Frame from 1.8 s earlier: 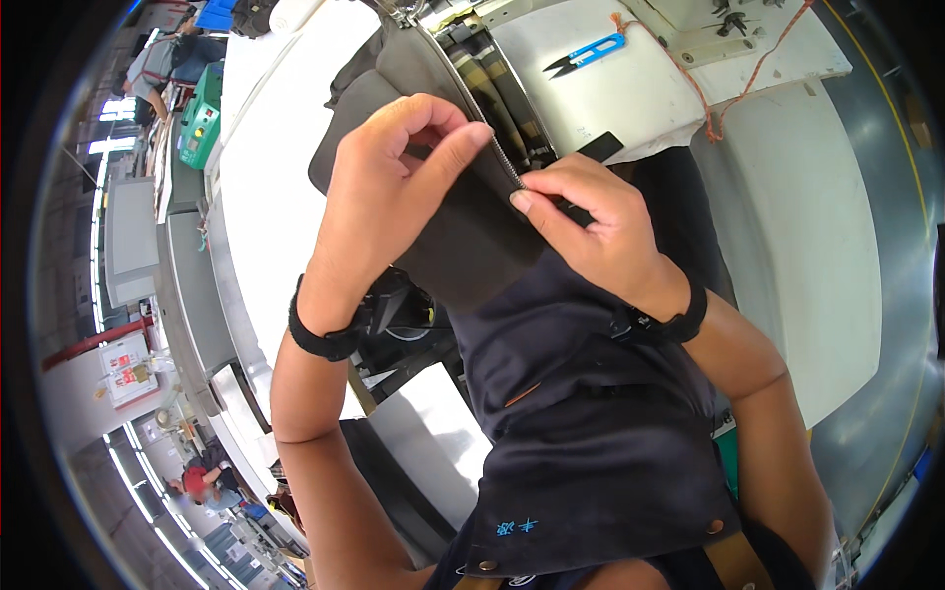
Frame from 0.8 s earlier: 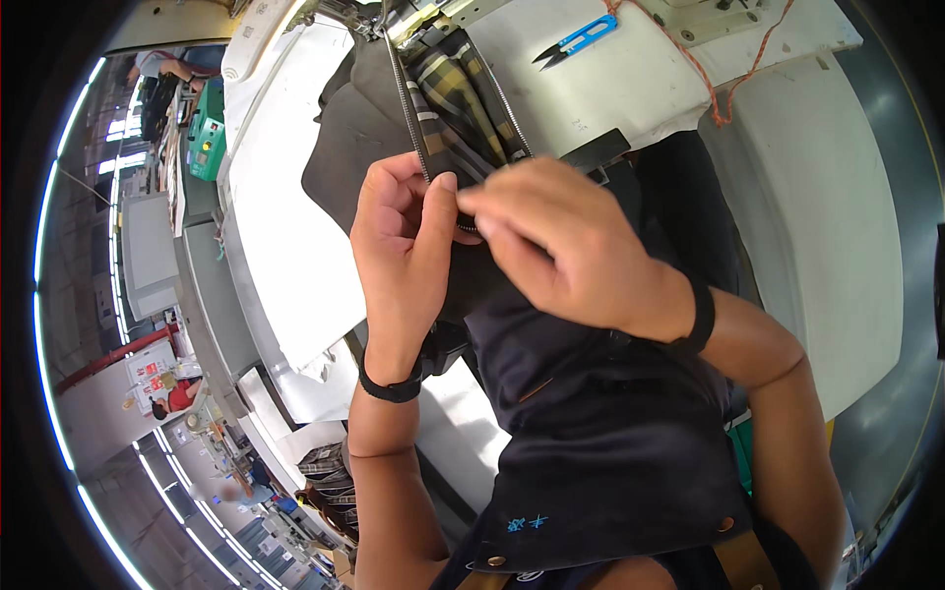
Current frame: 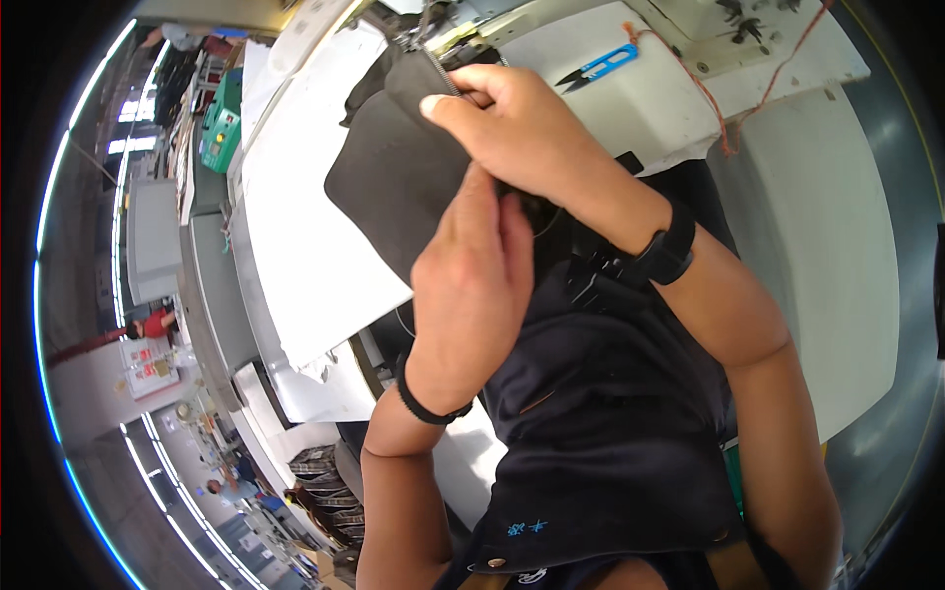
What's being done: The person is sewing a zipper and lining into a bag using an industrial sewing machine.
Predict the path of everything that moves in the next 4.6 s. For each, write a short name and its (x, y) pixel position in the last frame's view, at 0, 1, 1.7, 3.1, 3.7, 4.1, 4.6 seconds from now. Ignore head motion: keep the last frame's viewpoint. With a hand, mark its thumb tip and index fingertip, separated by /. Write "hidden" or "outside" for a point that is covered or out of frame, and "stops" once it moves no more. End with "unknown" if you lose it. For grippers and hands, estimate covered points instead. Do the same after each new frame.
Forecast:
dark zippered bag with plaid lining: (428, 170) (458, 191) (452, 179) (443, 110) (446, 188) (449, 187) (440, 184)
left hand: (507, 199)/(492, 156) (407, 70)/(393, 68) (416, 63)/(417, 69) (403, 68)/(405, 72) (412, 58)/(417, 68) (422, 67)/(419, 77) (427, 65)/(419, 75)
right hand: (432, 106)/(448, 121) (479, 153)/(489, 181) (491, 176)/(498, 202) (339, 233)/(366, 226) (488, 193)/(502, 220) (497, 191)/(527, 227) (496, 188)/(541, 233)

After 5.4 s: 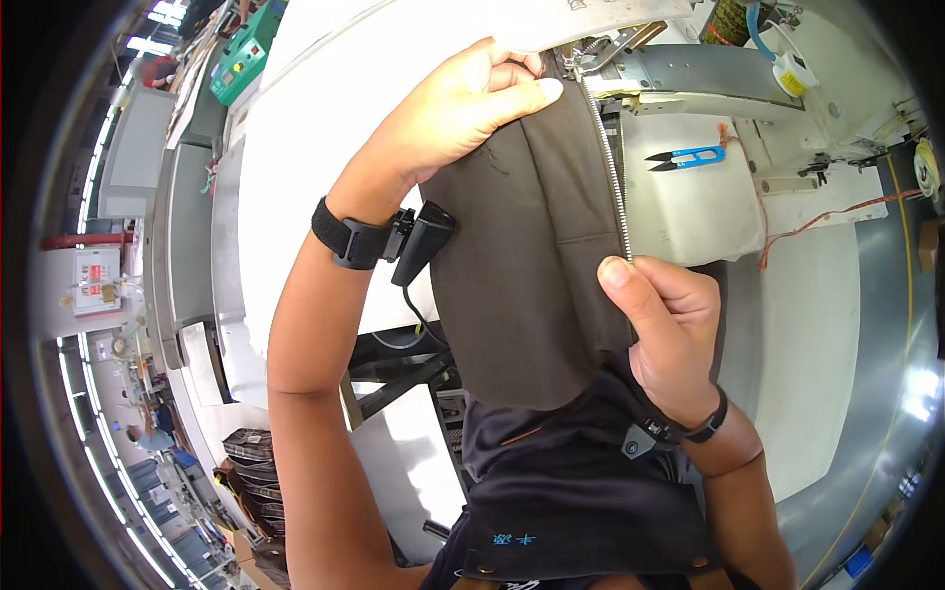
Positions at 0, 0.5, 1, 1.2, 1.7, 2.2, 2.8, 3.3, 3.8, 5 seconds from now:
dark zippered bag with plaid lining: (539, 236) (534, 226) (540, 227) (542, 225) (532, 214) (534, 210) (532, 212) (532, 195) (527, 180) (529, 187)
left hand: (560, 91)/(541, 81) (560, 121)/(535, 70) (570, 129)/(541, 70) (575, 126)/(547, 66) (569, 123)/(552, 56) (575, 121)/(560, 50) (563, 145)/(541, 43) (566, 126)/(544, 34) (563, 111)/(536, 32) (550, 259)/(569, 127)
right hand: (612, 266)/(625, 315) (599, 266)/(615, 321) (614, 262)/(612, 311) (613, 257)/(611, 304) (604, 249)/(598, 296) (609, 238)/(609, 296) (607, 228)/(610, 281) (607, 203)/(600, 247) (597, 185)/(584, 220) (585, 157)/(582, 196)

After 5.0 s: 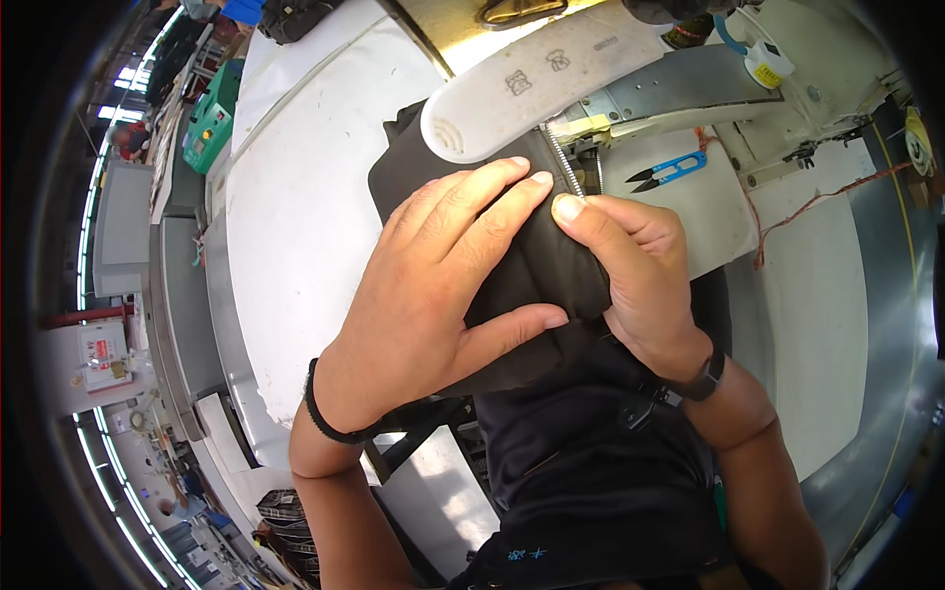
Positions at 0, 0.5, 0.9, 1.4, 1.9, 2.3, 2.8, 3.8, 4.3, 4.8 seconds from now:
dark zippered bag with plaid lining: (509, 251) (497, 233) (493, 218) (490, 208) (494, 210) (490, 208) (487, 202) (467, 173) (471, 160) (468, 171)
left hand: (542, 319)/(540, 183) (527, 285)/(528, 159) (517, 264)/(522, 150) (510, 260)/(514, 144) (510, 263)/(515, 142) (508, 261)/(512, 138) (501, 250)/(511, 133) (529, 286)/(528, 187) (527, 244)/(549, 154) (495, 256)/(549, 163)
right hand: (562, 207)/(565, 247) (555, 173)/(543, 208) (550, 158)/(532, 186) (547, 155)/(531, 184) (547, 158)/(535, 193) (550, 158)/(533, 185) (553, 160)/(541, 198) unknown

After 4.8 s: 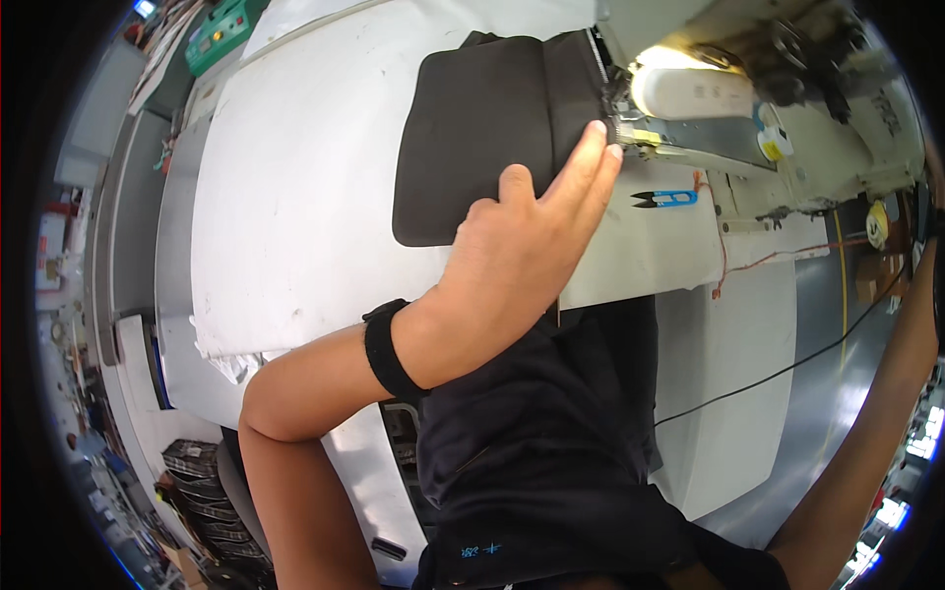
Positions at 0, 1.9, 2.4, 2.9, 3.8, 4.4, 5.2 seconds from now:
dark zippered bag with plaid lining: (509, 140) (461, 164) (410, 173) (409, 198) (403, 205) (403, 205) (401, 194)
blue thread snips on an orange cord: (664, 198) (664, 198) (664, 198) (664, 198) (525, 200) (605, 215) (669, 215)
left hand: (523, 219)/(602, 154) (441, 237)/(503, 162) (386, 277)/(457, 197) (395, 317)/(451, 248) (439, 438)/(435, 423) (466, 402)/(456, 396) (454, 114)/(455, 65)

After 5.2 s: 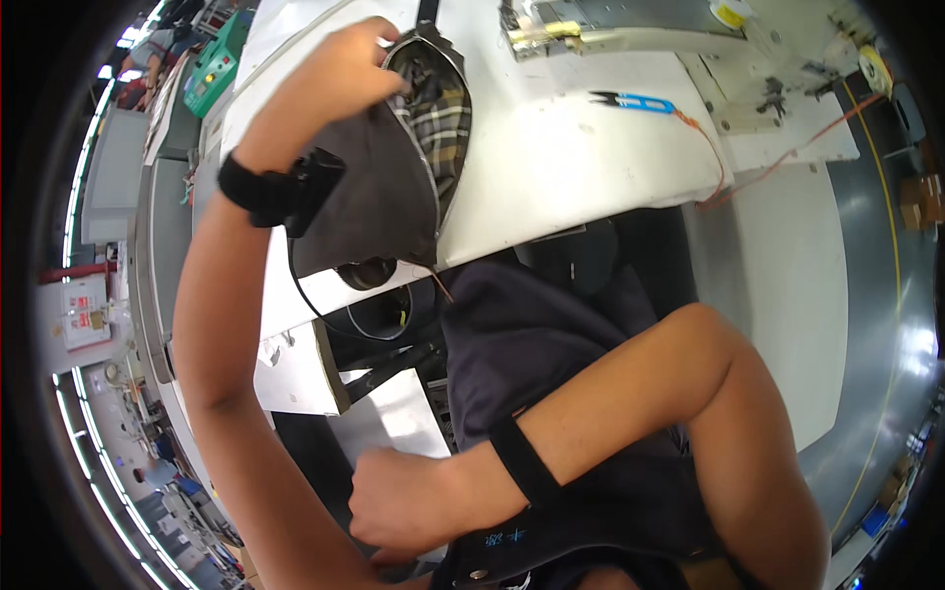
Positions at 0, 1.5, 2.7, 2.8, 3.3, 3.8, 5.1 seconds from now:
dark zippered bag with plaid lining: (387, 162) (378, 185) (383, 253) (387, 257) (397, 272) (426, 277) (436, 276)
left hand: (401, 76)/(396, 37) (354, 152)/(373, 99) (385, 163)/(409, 151) (399, 164)/(417, 150) (403, 175)/(420, 160) (444, 208)/(462, 183) (450, 196)/(462, 179)
right hand: (381, 553)/(407, 516) (383, 558)/(395, 527) (440, 139)/(435, 139) (439, 138)/(436, 140) (448, 156)/(451, 164) (480, 164)/(487, 178) (481, 164)/(485, 175)

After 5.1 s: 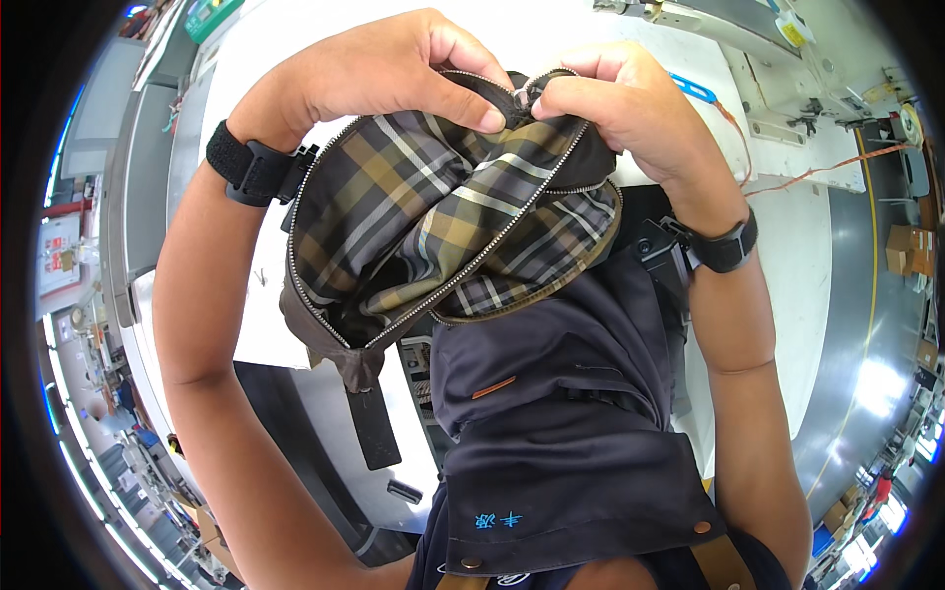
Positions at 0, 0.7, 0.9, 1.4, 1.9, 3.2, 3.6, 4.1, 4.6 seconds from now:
dark zippered bag with plaid lining: (446, 218) (459, 221) (466, 226) (465, 221) (470, 225) (472, 228) (488, 217) stops
left hand: (493, 127)/(505, 113) (473, 84)/(496, 70) (490, 114)/(505, 97) (464, 106)/(465, 96) (454, 122)/(483, 103) (486, 151)/(461, 99) (446, 183)/(460, 161) (448, 181)/(454, 168) (469, 176)/(453, 161)
right hand: (540, 98)/(534, 113) (533, 101)/(525, 103) (527, 95)/(518, 101) (515, 93)/(511, 98) (540, 90)/(537, 112) (528, 117)/(517, 103) (537, 251)/(538, 195) (563, 166)/(579, 160) (575, 172)/(570, 162)

